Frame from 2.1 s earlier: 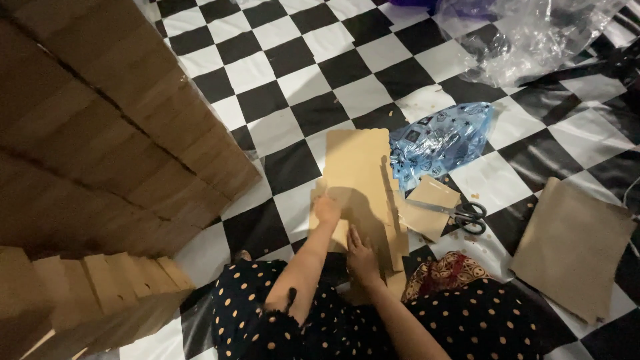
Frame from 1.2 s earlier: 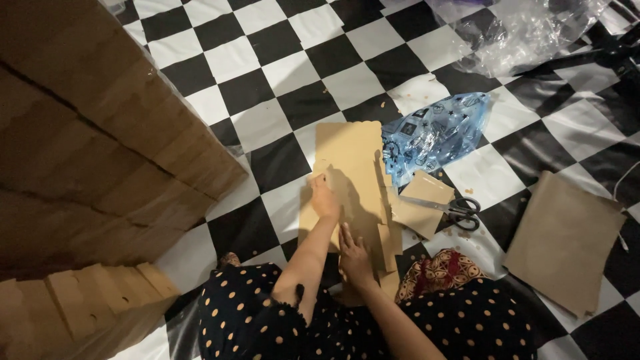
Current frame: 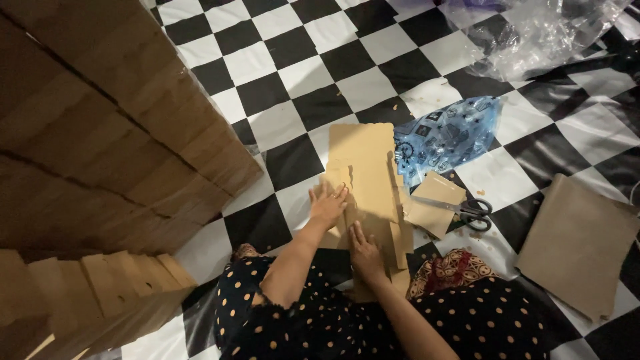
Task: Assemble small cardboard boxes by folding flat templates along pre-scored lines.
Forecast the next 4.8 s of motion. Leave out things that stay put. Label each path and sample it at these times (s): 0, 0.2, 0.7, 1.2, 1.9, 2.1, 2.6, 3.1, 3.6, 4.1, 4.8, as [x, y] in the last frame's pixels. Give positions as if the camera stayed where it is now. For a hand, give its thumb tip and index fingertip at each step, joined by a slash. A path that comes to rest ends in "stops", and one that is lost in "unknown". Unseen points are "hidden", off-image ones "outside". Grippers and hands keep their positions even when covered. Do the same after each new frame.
brown cardboard box template: [369, 218] [370, 218] [371, 216] [371, 217] [372, 217] [373, 217] [372, 216] [371, 219] [376, 224] stops
left hand: [346, 203]/[347, 190] [347, 197]/[348, 184] [348, 189]/[348, 173] [345, 175]/[344, 169] [337, 164]/[335, 163] [344, 164]/[341, 164] [351, 178]/[349, 168] [350, 174]/[348, 163] [348, 169]/[349, 171] [354, 169]/[355, 168] [354, 168]/[358, 170]
right hand: [356, 248]/[351, 229] [356, 252]/[352, 228] [356, 254]/[354, 230] [358, 253]/[353, 229] [355, 253]/[354, 227] [354, 246]/[351, 224] [354, 253]/[352, 229] [352, 256]/[351, 232] [405, 170]/[400, 163] [396, 170]/[394, 161] [393, 172]/[393, 165]

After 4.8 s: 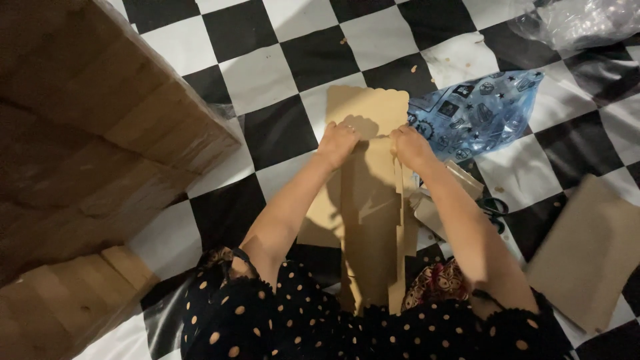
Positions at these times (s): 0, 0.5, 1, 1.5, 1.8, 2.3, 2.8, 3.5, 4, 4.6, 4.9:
brown cardboard box template: [371, 212] [372, 227] [370, 227] [369, 229] [370, 229] [367, 224] [365, 222] [361, 230] stops
left hand: [349, 143]/[353, 145] [353, 161]/[354, 162] [353, 173]/[365, 157] [361, 179]/[363, 162] [357, 180]/[357, 161] [341, 176]/[336, 170] [338, 191]/[338, 187] [328, 188]/[331, 186] [332, 185]/[337, 186] [332, 200]/[339, 195] [336, 201]/[345, 194]
right hand: [393, 148]/[393, 138] [396, 166]/[392, 162] [395, 179]/[383, 160] [394, 168]/[391, 165] [393, 165]/[391, 160] [395, 167]/[400, 147] [389, 189]/[392, 182] [379, 201]/[391, 195] [385, 196]/[393, 189] [379, 200]/[381, 195] [375, 202]/[371, 196]

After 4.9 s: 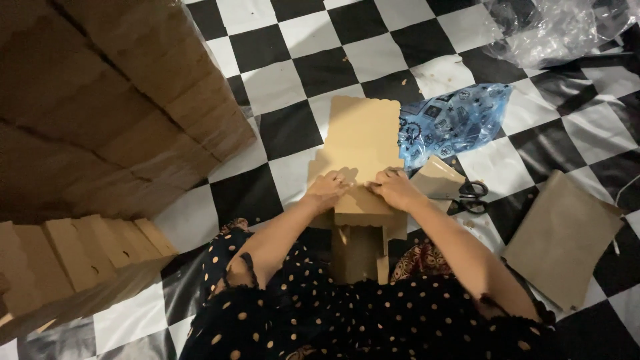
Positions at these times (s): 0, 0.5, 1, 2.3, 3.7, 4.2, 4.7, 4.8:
brown cardboard box template: [360, 222] [359, 222] [357, 221] [362, 205] [359, 249] stops
left hand: [340, 192]/[348, 188] [341, 194]/[346, 190] [335, 195]/[336, 193] [335, 211]/[333, 199] [336, 212]/[335, 217] [338, 220]/[347, 214] [334, 221]/[333, 227] [334, 223]/[335, 224]
right hand: [375, 193]/[372, 189] [374, 193]/[361, 189] [387, 195]/[388, 183] [380, 210]/[388, 204] [377, 223]/[377, 219] [367, 228]/[360, 220] [381, 227]/[379, 225] [383, 229]/[380, 225]

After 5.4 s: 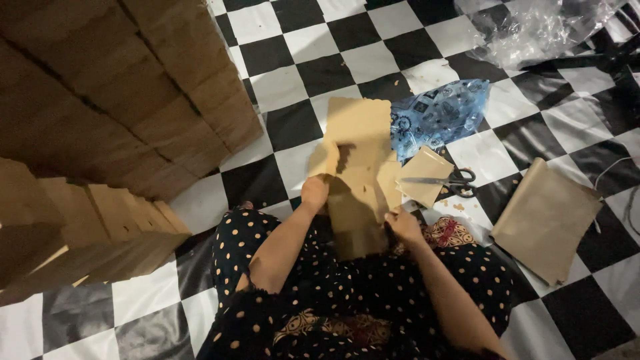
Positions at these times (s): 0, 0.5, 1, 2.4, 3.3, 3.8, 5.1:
brown cardboard box template: [357, 205] [346, 185] [346, 171] [340, 168] [340, 166] [342, 166] [328, 191]
left hand: [331, 177]/[329, 181] [340, 205]/[323, 185] [329, 197]/[321, 193] [330, 208]/[317, 191] [340, 210]/[320, 173] [336, 213]/[320, 177] [372, 214]/[371, 205]
right hand: [382, 214]/[392, 214] [369, 223]/[371, 214] [367, 224]/[358, 205] [359, 205]/[370, 202] [363, 201]/[374, 193] [360, 209]/[377, 201] [374, 211]/[377, 206]

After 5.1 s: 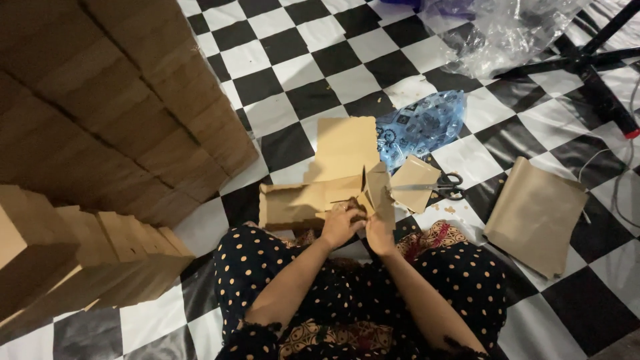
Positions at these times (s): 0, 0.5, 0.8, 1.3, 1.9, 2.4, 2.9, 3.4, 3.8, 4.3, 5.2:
left hand: [364, 220]/[363, 211] [330, 216]/[337, 212] [331, 218]/[334, 219] [334, 214]/[338, 217] [362, 213]/[360, 208] [353, 206]/[360, 203] [358, 208]/[359, 204] [355, 208]/[355, 205] [358, 208]/[357, 206] [360, 209]/[360, 207] [362, 208]/[363, 208]
right hand: [368, 219]/[371, 214] [374, 210]/[381, 198] [384, 211]/[384, 210] [374, 211]/[367, 201] [364, 211]/[366, 204] [364, 205]/[367, 200] [357, 208]/[367, 201] [354, 213]/[362, 204] [358, 212]/[365, 203] [357, 212]/[361, 204] [359, 217]/[365, 211]

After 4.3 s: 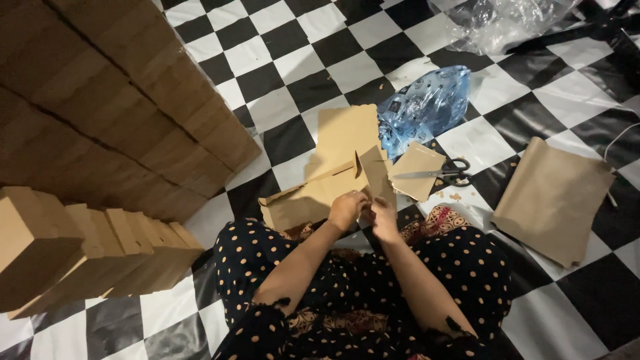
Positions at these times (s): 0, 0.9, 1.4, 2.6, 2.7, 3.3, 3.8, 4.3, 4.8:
left hand: [367, 203]/[366, 200] [368, 202]/[370, 202] [368, 206]/[370, 206] [311, 230]/[305, 220] [310, 227]/[304, 216] [346, 214]/[341, 215] [340, 210]/[337, 214] [344, 210]/[346, 211] [344, 210]/[346, 209]
right hand: [366, 206]/[371, 198] [368, 211]/[375, 205] [369, 211]/[380, 202] [360, 209]/[366, 206] [361, 211]/[368, 208] [358, 212]/[363, 196] [345, 217]/[357, 210] stops

